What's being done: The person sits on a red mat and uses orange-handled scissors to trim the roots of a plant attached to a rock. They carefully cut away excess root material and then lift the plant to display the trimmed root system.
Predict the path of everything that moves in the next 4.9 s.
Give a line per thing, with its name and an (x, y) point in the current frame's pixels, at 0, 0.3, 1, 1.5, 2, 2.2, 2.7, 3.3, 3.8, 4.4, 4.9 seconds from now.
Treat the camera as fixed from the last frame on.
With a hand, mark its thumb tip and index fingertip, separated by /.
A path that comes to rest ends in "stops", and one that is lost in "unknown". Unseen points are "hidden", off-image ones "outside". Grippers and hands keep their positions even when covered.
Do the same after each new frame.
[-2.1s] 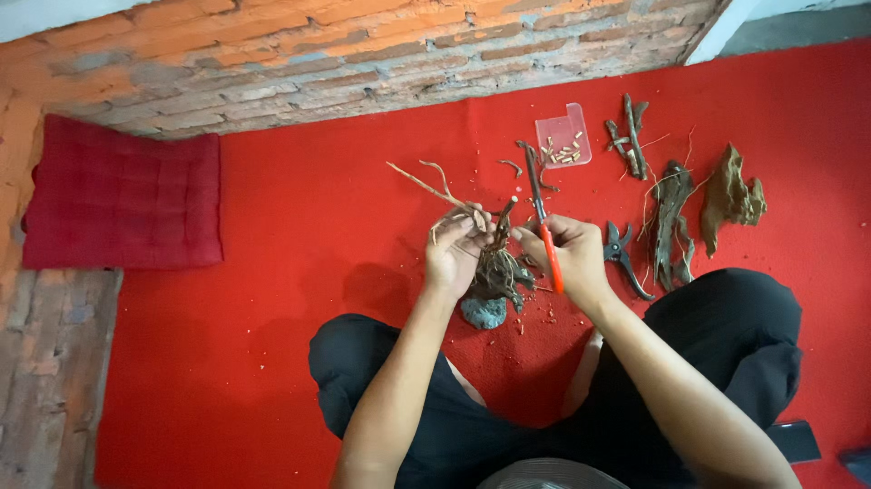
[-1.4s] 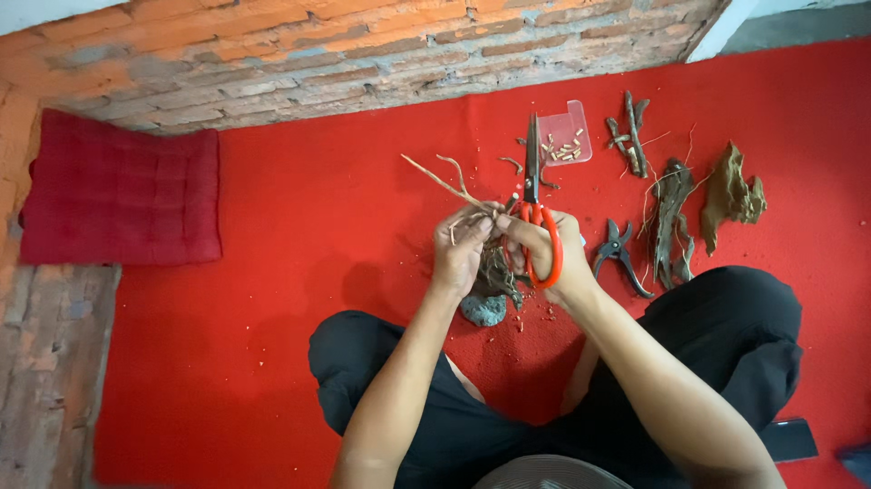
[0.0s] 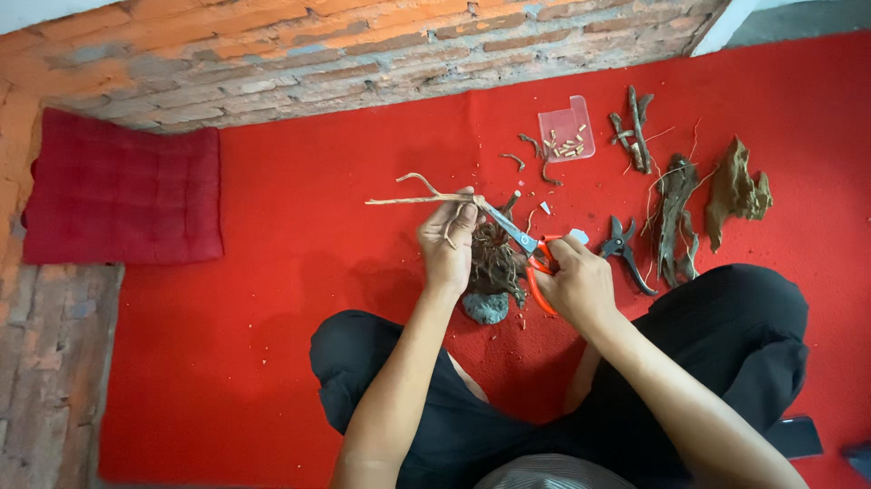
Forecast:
orange-handled scissors: (531, 247) (532, 247) (531, 247) (529, 253) (566, 214) (562, 202) (575, 194) (571, 206) (549, 216) (544, 216) (535, 218)
thin pale forked twig: (438, 198) (441, 199) (446, 193) (452, 199) (465, 209) (477, 222) (501, 239) (499, 225) (500, 225) (498, 225) (490, 223)
left hand: (473, 206)/(467, 188) (476, 208)/(470, 191) (478, 204)/(472, 193) (488, 205)/(481, 196) (504, 219)/(495, 205) (517, 225)/(509, 217) (483, 212)/(507, 204) (515, 229)/(519, 210) (504, 222)/(507, 198) (506, 220)/(505, 201) (497, 218)/(497, 207)
right hand: (534, 262)/(550, 264) (534, 268)/(552, 264) (521, 262)/(530, 274) (516, 266)/(530, 277) (530, 224)/(528, 239) (524, 217)/(525, 228) (539, 227)/(545, 221) (559, 229)/(580, 221) (557, 248)/(571, 213) (550, 250)/(565, 211) (541, 250)/(559, 216)

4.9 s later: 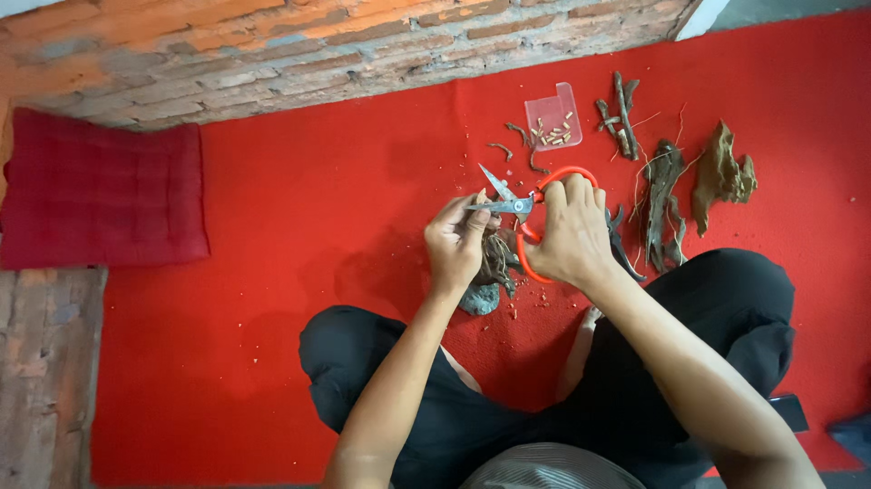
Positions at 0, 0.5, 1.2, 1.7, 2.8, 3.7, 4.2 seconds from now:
orange-handled scissors: (523, 206) (521, 206) (519, 204) (504, 213) (506, 207) (503, 201) (499, 204)
thin pale forked twig: (478, 213) (477, 212) (475, 203) (475, 204) hidden (482, 193) (479, 192)
left hand: (484, 208)/(485, 197) (484, 206)/(482, 187) (482, 203)/(483, 189) (483, 200)/(485, 195) (483, 200)/(488, 185) (482, 191)/(490, 182) (476, 188)/(484, 184)
right hand: (530, 239)/(547, 203) (527, 243)/(541, 206) (511, 242)/(545, 208) (527, 214)/(543, 182) (504, 208)/(510, 204) (500, 200)/(512, 204) (500, 198)/(507, 200)

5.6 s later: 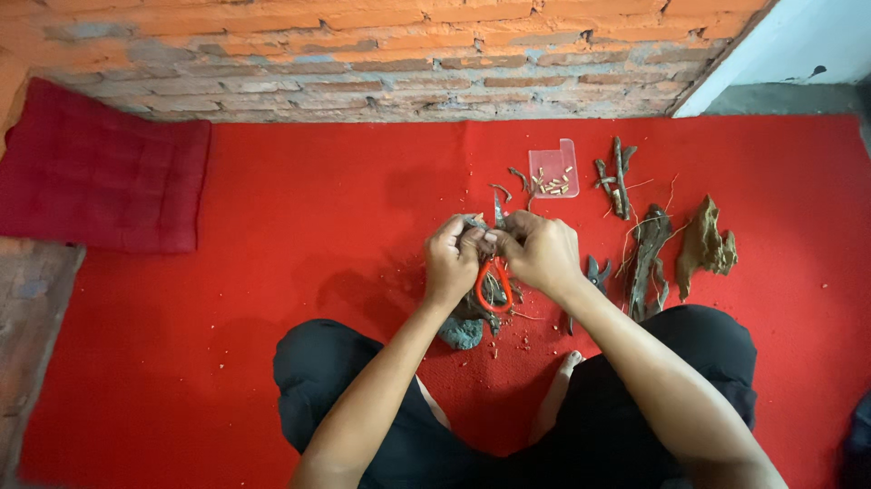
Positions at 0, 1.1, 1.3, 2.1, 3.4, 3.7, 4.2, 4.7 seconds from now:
orange-handled scissors: (497, 244) (496, 248) (496, 247) (502, 247) (511, 232) (508, 241) stops
left hand: (478, 223)/(481, 219) (479, 228)/(482, 228) (478, 228)/(482, 230) (491, 235)/(495, 225) (484, 230)/(488, 212) (488, 230)/(493, 208) (495, 235)/(500, 209) (490, 235)/(498, 217)
right hand: (495, 239)/(507, 235) (494, 241)/(503, 235) (493, 242)/(504, 236) (500, 242)/(505, 240) (511, 221)/(516, 227) (503, 235)/(513, 237) (506, 240)/(518, 244) (503, 243)/(515, 246)

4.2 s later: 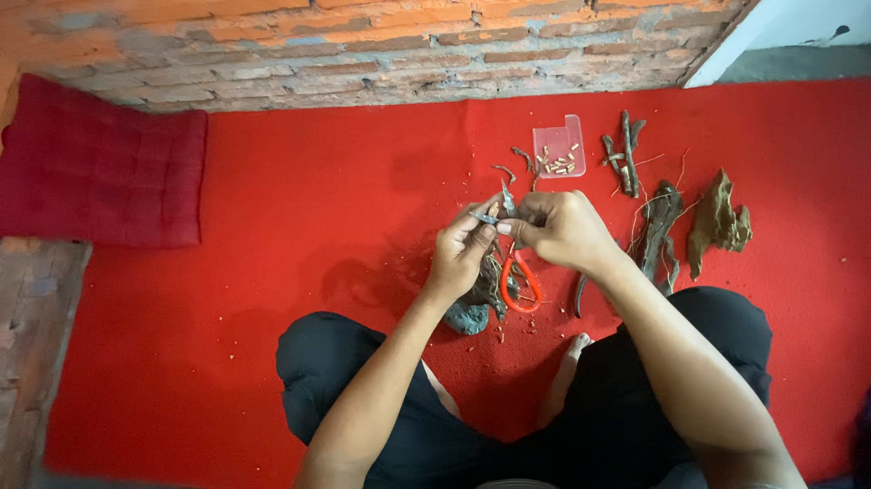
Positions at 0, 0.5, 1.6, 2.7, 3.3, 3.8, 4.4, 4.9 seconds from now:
left hand: (496, 222)/(501, 195) (491, 223)/(498, 203) (479, 215)/(492, 214) (489, 219)/(497, 209) (490, 219)/(495, 219) (481, 217)/(487, 216) (491, 221)/(500, 212) (484, 218)/(491, 215)

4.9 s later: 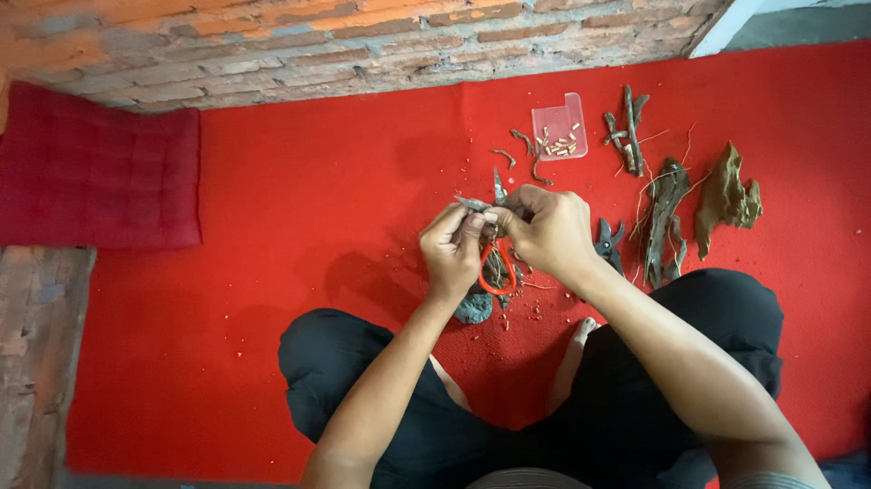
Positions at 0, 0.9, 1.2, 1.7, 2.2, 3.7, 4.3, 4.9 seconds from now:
orange-handled scissors: (498, 223) (497, 227) (497, 223) (504, 227) (496, 225) (524, 213) (522, 214) (511, 221)
left hand: (478, 209)/(486, 206) (482, 211)/(490, 210) (478, 211)/(484, 206) (489, 215)/(493, 207) (480, 209)/(484, 206) (490, 216)/(471, 189) (500, 215)/(480, 190) (480, 207)/(482, 187)
right hand: (492, 213)/(508, 214) (491, 217)/(509, 223) (493, 214)/(507, 221) (498, 220)/(513, 220) (491, 217)/(509, 219) (519, 195)/(526, 209) (514, 201)/(520, 211) (504, 213)/(516, 217)

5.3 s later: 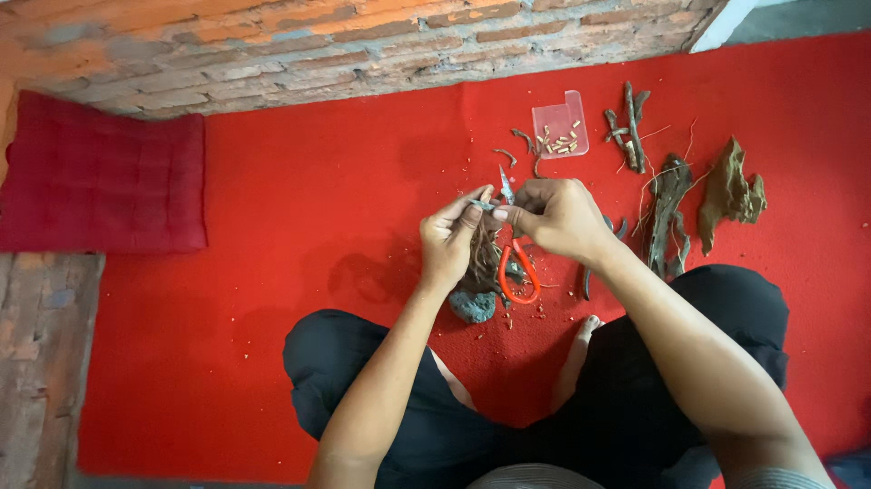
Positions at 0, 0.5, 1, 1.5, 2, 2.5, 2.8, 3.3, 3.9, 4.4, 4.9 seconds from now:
left hand: (475, 203)/(483, 186) (485, 209)/(490, 187) (479, 207)/(487, 193) (481, 207)/(489, 196) (487, 207)/(494, 199) (481, 207)/(489, 205) (481, 208)/(486, 204) (487, 209)/(489, 190) (484, 204)/(488, 195) (496, 211)/(491, 189) (490, 212)/(488, 198)

